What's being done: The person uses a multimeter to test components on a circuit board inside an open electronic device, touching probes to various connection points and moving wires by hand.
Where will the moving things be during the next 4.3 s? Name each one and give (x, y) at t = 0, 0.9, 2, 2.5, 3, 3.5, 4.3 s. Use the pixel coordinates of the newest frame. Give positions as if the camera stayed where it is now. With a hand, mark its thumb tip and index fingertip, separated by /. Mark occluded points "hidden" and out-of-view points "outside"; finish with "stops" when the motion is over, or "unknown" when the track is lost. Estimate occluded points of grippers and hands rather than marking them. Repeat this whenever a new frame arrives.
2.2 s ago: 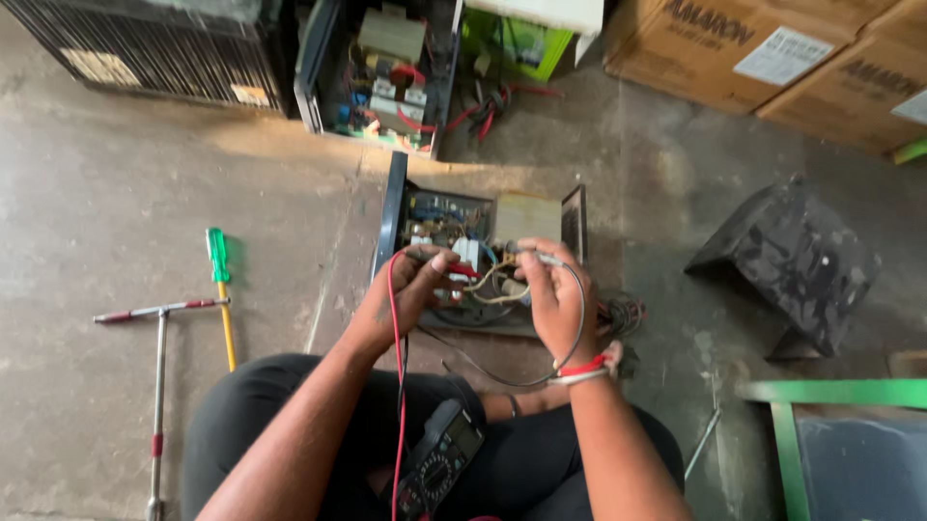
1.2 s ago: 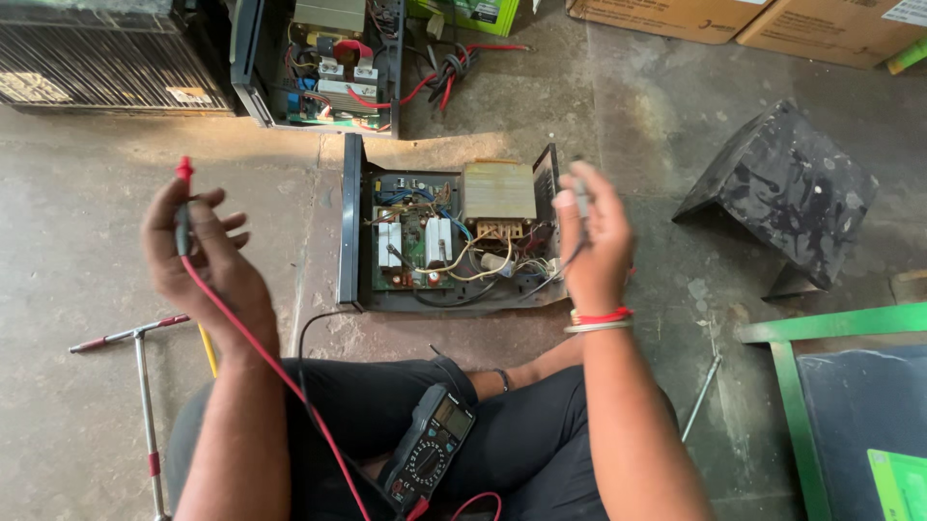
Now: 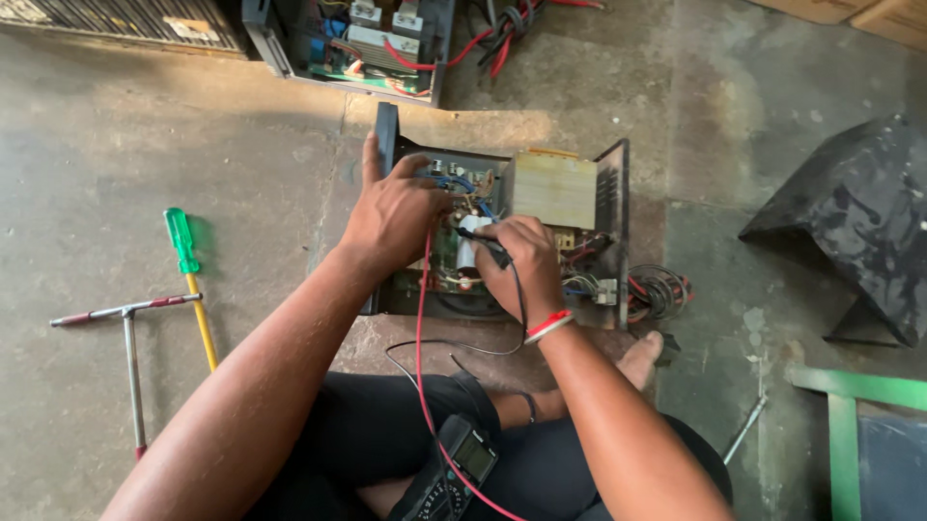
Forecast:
black multimeter probe with lead: (485, 243) (475, 257) (469, 259) stops
right hand: (479, 248)/(483, 235) (472, 263)/(477, 253) (461, 259)/(464, 245) stops

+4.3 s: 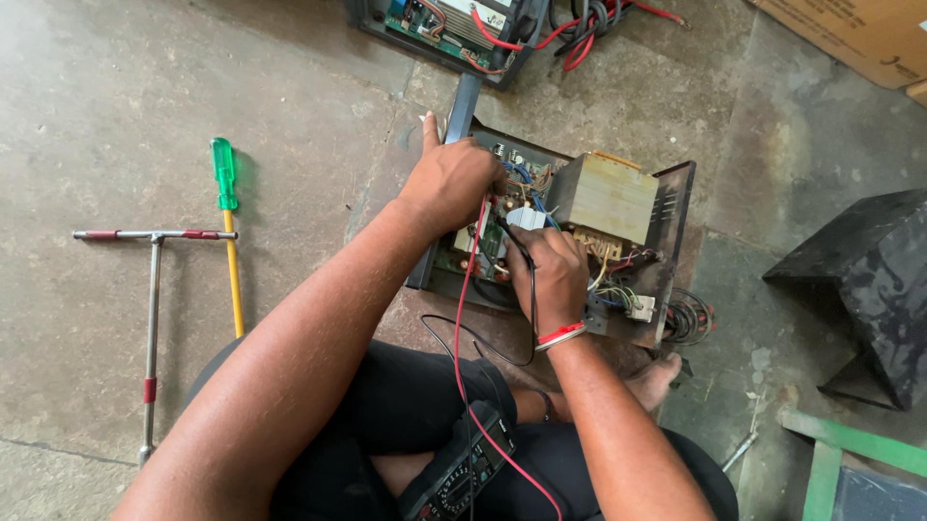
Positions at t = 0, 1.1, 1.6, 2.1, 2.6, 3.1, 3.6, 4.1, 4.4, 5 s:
red multimeter probe with lead: (488, 195) (490, 197) (494, 200) (498, 205) (498, 207) (503, 204) (501, 185) stops
left hand: (478, 187)/(494, 194) (480, 188)/(495, 192) (487, 193)/(502, 194) (490, 186)/(498, 196) (488, 186)/(494, 197) (494, 185)/(492, 189) (489, 172)/(494, 180) (490, 180)/(498, 182) stops

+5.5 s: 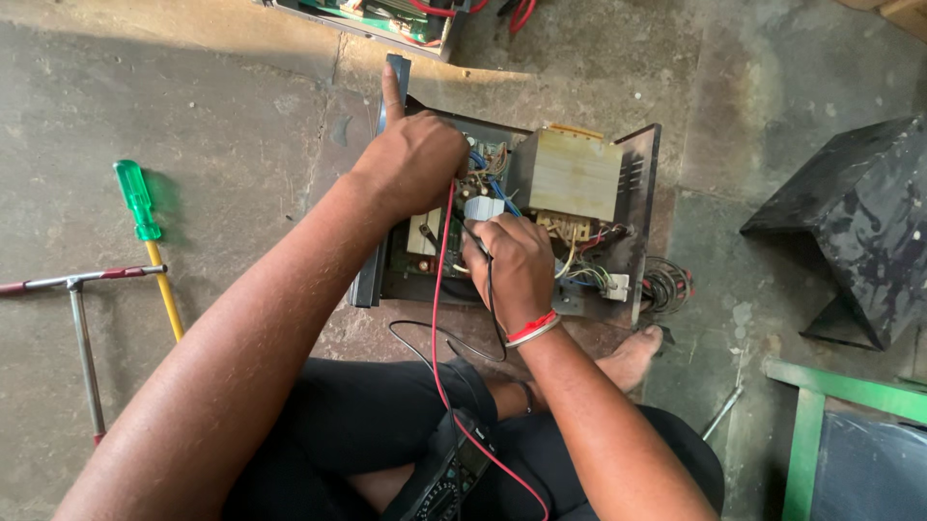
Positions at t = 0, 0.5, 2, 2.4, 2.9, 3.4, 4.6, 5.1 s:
black multimeter probe with lead: (477, 240) (475, 243) (478, 249) (480, 246) (486, 247) (488, 225) (473, 244) (464, 248)
right hand: (470, 242)/(472, 228) (466, 242)/(471, 229) (467, 244)/(476, 238) (471, 242)/(476, 228) (474, 241)/(479, 225) (484, 223)/(488, 212) (463, 239)/(470, 232) (458, 245)/(461, 232)

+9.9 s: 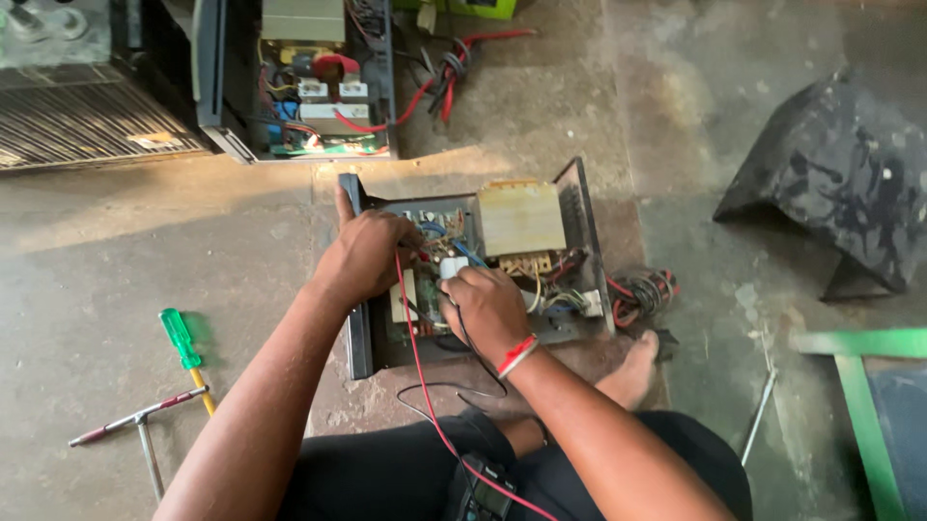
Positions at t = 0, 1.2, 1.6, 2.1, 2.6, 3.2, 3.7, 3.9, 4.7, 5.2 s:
red multimeter probe with lead: (410, 253) (389, 240) (397, 238) (369, 229) (390, 243) stops
black multimeter probe with lead: (450, 297) (483, 233) (466, 241) (474, 232) (448, 239) (448, 245) (453, 246) stops
left hand: (408, 256)/(416, 248) (400, 243)/(393, 230) (403, 236)/(400, 228) (382, 221)/(378, 198) (385, 235)/(390, 215) (388, 235)/(395, 229) (388, 236)/(395, 227) (390, 237)/(396, 228) (390, 237)/(396, 229) (397, 239)/(400, 229)
right hand: (443, 299)/(445, 289) (482, 237)/(482, 224) (464, 245)/(464, 235) (467, 232)/(470, 228) (443, 248)/(443, 236) (439, 255)/(438, 239) (439, 253)/(440, 239) (441, 254)/(440, 240) (441, 256)/(440, 240) (447, 256)/(446, 244)

